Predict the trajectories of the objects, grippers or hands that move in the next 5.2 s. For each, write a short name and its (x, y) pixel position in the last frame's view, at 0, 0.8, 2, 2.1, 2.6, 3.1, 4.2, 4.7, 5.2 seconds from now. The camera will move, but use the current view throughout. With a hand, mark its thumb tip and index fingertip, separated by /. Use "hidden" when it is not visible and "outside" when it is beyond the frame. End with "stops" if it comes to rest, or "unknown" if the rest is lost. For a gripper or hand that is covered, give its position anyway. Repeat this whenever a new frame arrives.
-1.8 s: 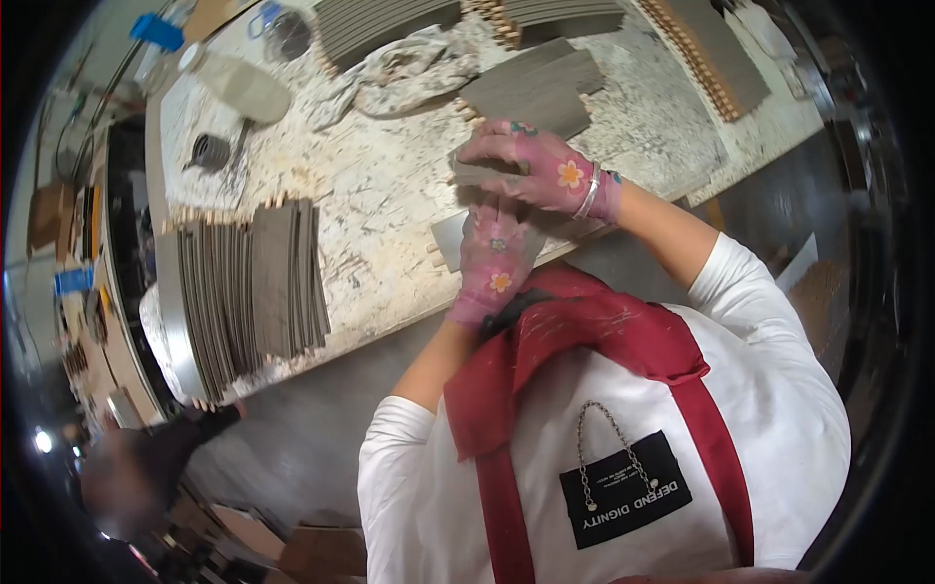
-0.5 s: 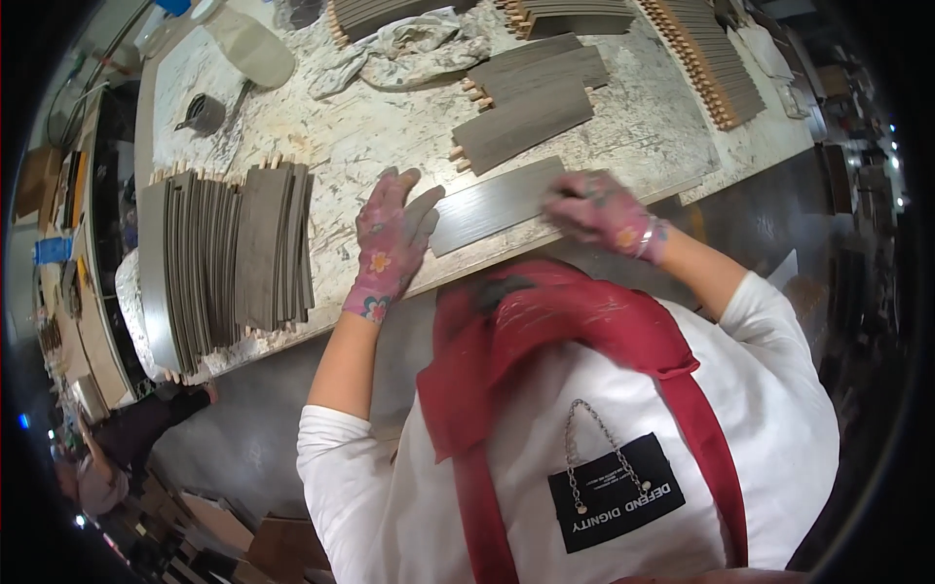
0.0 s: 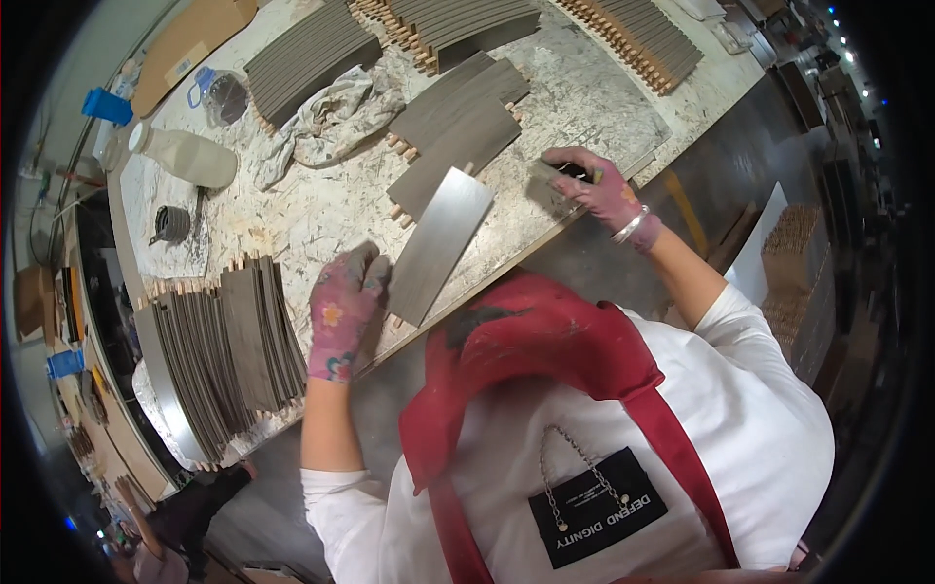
gray wooden panel with dowels: (441, 245) (454, 239) (429, 261) (432, 260) (431, 261) (429, 260) (427, 281) (421, 265) (435, 240)
small gray sanding block: (551, 182) (541, 231) (431, 231) (431, 231) (433, 236) (435, 239) (459, 215) (466, 101) (472, 104)
left hand: (385, 266)/(371, 251) (448, 270)/(450, 233) (382, 292)/(375, 281) (383, 292)/(376, 283) (380, 294)/(374, 285) (374, 286)/(367, 281) (416, 321)/(348, 293) (363, 311)/(358, 290) (380, 330)/(371, 298)
right hand: (554, 184)/(546, 160) (546, 240)/(538, 220) (447, 231)/(431, 216) (447, 231)/(431, 215) (448, 234)/(429, 219) (445, 241)/(429, 225) (462, 233)/(461, 222) (453, 121)/(450, 92) (472, 271)/(458, 267)

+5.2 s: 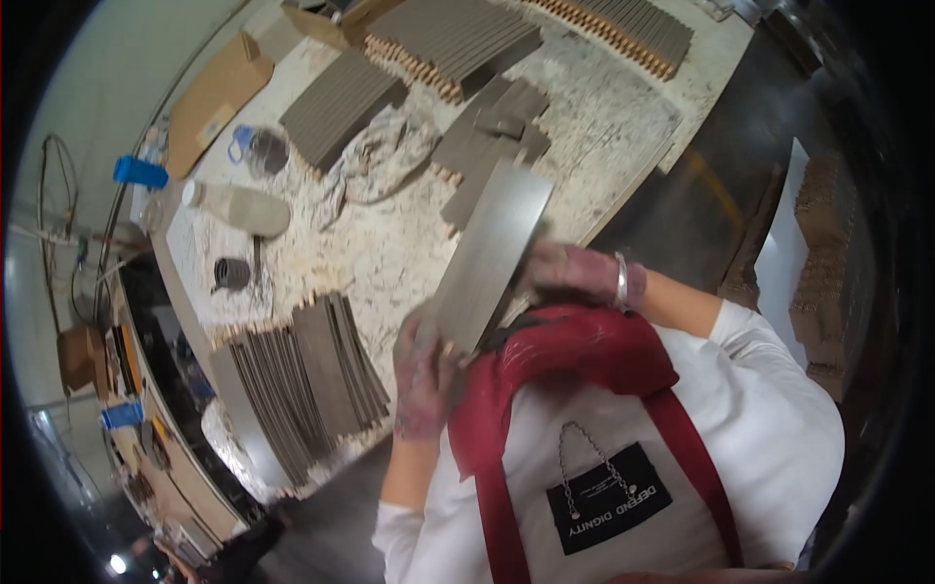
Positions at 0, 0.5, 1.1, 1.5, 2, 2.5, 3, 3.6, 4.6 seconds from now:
gray wooden panel with dowels: (488, 255) (506, 175) (456, 179) (445, 197) (413, 174) (411, 133) (421, 143) (396, 178) (430, 167)
thin metal scraper blade: hidden hidden hidden hidden hidden (568, 82) hidden hidden (488, 193)
left hand: (451, 345)/(438, 317) (489, 237)/(492, 214) (478, 193)/(469, 173) (458, 202)/(435, 188) (407, 179)/(404, 170) (364, 165)/(396, 112) (406, 139)/(410, 112) (377, 174)/(398, 145) (383, 175)/(435, 131)
right hand: (527, 277)/(512, 277) (507, 174)/(484, 174) outside outside outside (583, 82)/(577, 79) (530, 139)/(521, 125) (514, 182)/(500, 171) (504, 194)/(476, 188)

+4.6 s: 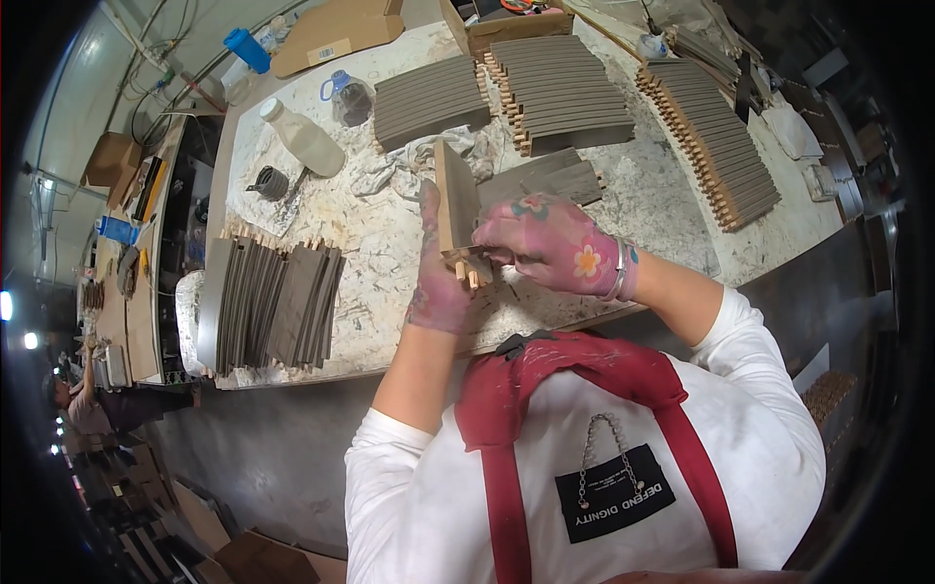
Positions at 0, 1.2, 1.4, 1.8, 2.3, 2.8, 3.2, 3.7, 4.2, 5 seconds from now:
gray wooden panel with dowels: (457, 204) (452, 191) (451, 190) (443, 181) (444, 184) (448, 186) stops
thin metal scraper blade: (486, 251) (471, 228) (463, 243) (466, 253) (469, 262) (474, 268) (476, 269) (478, 274) (480, 257) (478, 265)
left hand: (419, 189)/(477, 178) (404, 176)/(470, 159) (401, 177)/(468, 160) (405, 170)/(472, 152) (403, 178)/(470, 152) (407, 174)/(477, 157) (407, 176)/(471, 152) (414, 173)/(474, 152) (416, 166)/(471, 146) (411, 175)/(478, 152)
right hand: (498, 259)/(480, 242) (496, 251)/(483, 237) (491, 252)/(477, 237) (485, 268)/(466, 237) (492, 273)/(469, 248) (494, 277)/(472, 256) (495, 278)/(474, 254) (505, 278)/(478, 258) (501, 266)/(484, 243) (502, 269)/(485, 254)

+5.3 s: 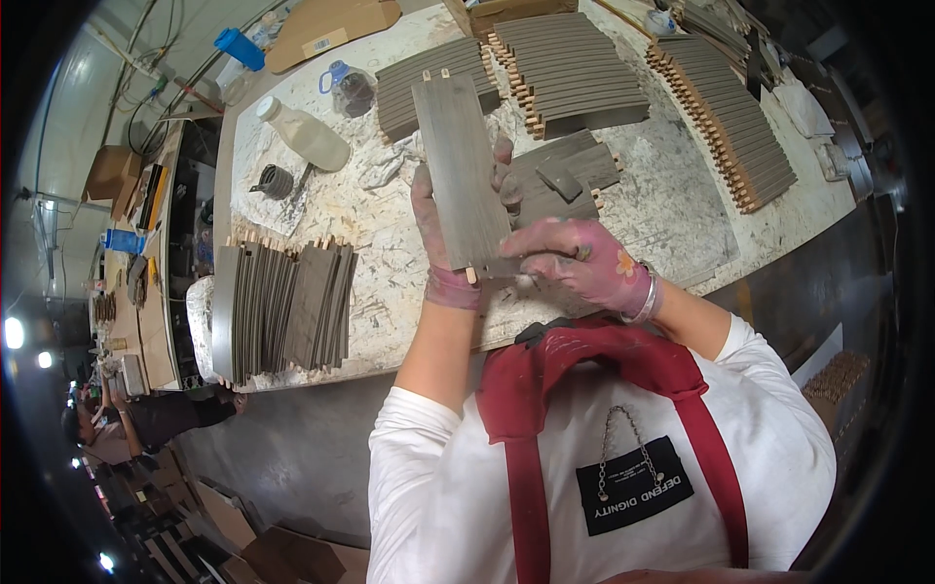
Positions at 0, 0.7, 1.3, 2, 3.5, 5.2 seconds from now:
gray wooden panel with dowels: (462, 174) (454, 186) (440, 227) (455, 191) (434, 194) (411, 182)
thin metal scraper blade: (503, 267) (636, 171) hidden hidden hidden hidden
left hand: (415, 163)/(480, 132) (395, 194)/(469, 169) (401, 240)/(434, 198) (413, 192)/(457, 164) (267, 231)/(268, 224) (283, 215)/(288, 202)
right hand: (527, 275)/(507, 261) (652, 172)/(632, 163) (686, 27)/(683, 23) (635, 12)/(623, 0) (476, 171)/(467, 170) (455, 165)/(438, 163)

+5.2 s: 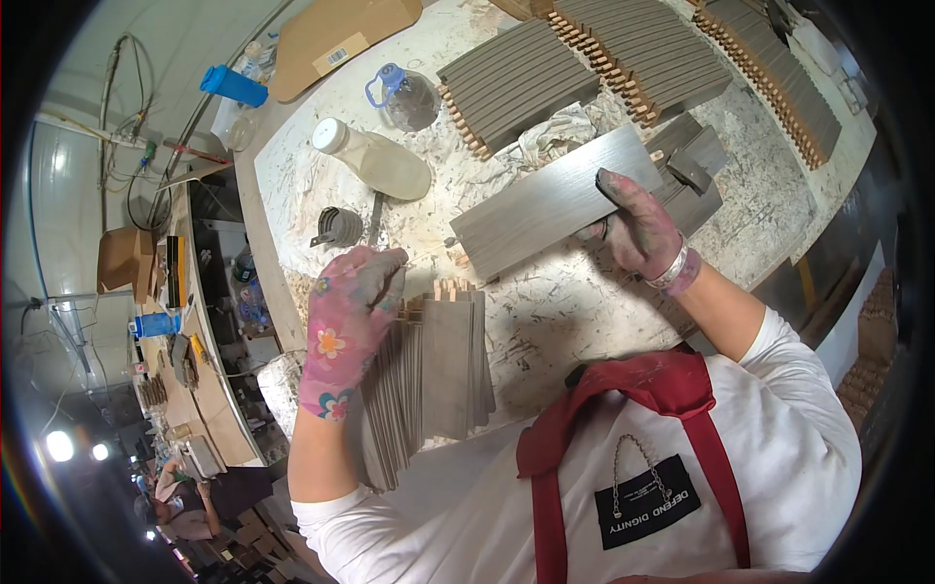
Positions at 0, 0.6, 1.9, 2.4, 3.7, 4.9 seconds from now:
gray wooden panel with dowels: (555, 201) (576, 194) (714, 195) (655, 207) (609, 283) (451, 358)
stained white rag: (551, 142) (551, 142) (539, 153) (512, 183) stops
left hand: (400, 277)/(402, 257) (337, 266)/(339, 253) (552, 182)/(519, 156) (568, 223)/(524, 190) (557, 299)/(630, 258) (485, 354)/(447, 339)
right hand: (609, 177)/(582, 175) (640, 170)/(617, 162) (751, 193)/(728, 187) (686, 210)/(665, 205) (722, 249)/(693, 233) (720, 192)/(712, 170)

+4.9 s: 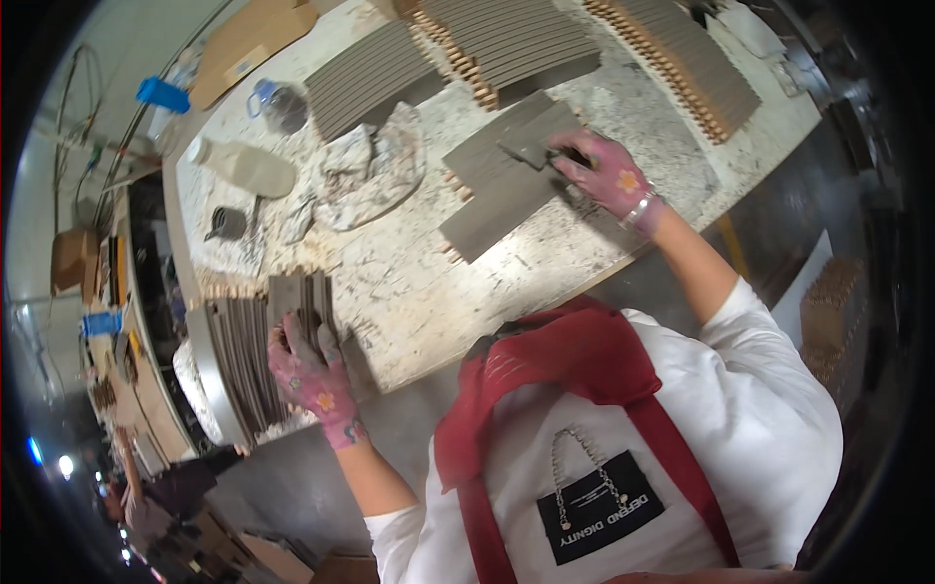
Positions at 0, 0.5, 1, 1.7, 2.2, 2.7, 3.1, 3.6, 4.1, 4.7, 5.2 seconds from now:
gray wooden panel with dowels: (500, 209) (517, 207) (508, 246) (506, 258) (488, 271) (495, 277) (455, 291) (457, 291) (455, 266) (475, 279) (438, 302)
small gray sanding block: (527, 152) (556, 133) (583, 218) (577, 261) (457, 326) (601, 227) (475, 257) (410, 253) (586, 179) (521, 228) (460, 276)
left hand: (324, 330)/(288, 314) (489, 262)/(460, 209) (489, 287)/(476, 241) (492, 286)/(480, 243) (464, 268)/(479, 238) (468, 269)/(478, 238) (547, 286)/(543, 249) (555, 284)/(537, 245) (454, 264)/(448, 222) (491, 288)/(473, 240) (517, 298)/(511, 264)
right hand: (561, 164)/(556, 143) (550, 145)/(555, 111) (596, 209)/(573, 217) (577, 274)/(575, 249) (476, 337)/(456, 329) (605, 237)/(595, 221) (497, 280)/(475, 256) (421, 265)/(402, 256) (594, 172)/(580, 162) (521, 239)/(522, 220) (475, 285)/(451, 265)

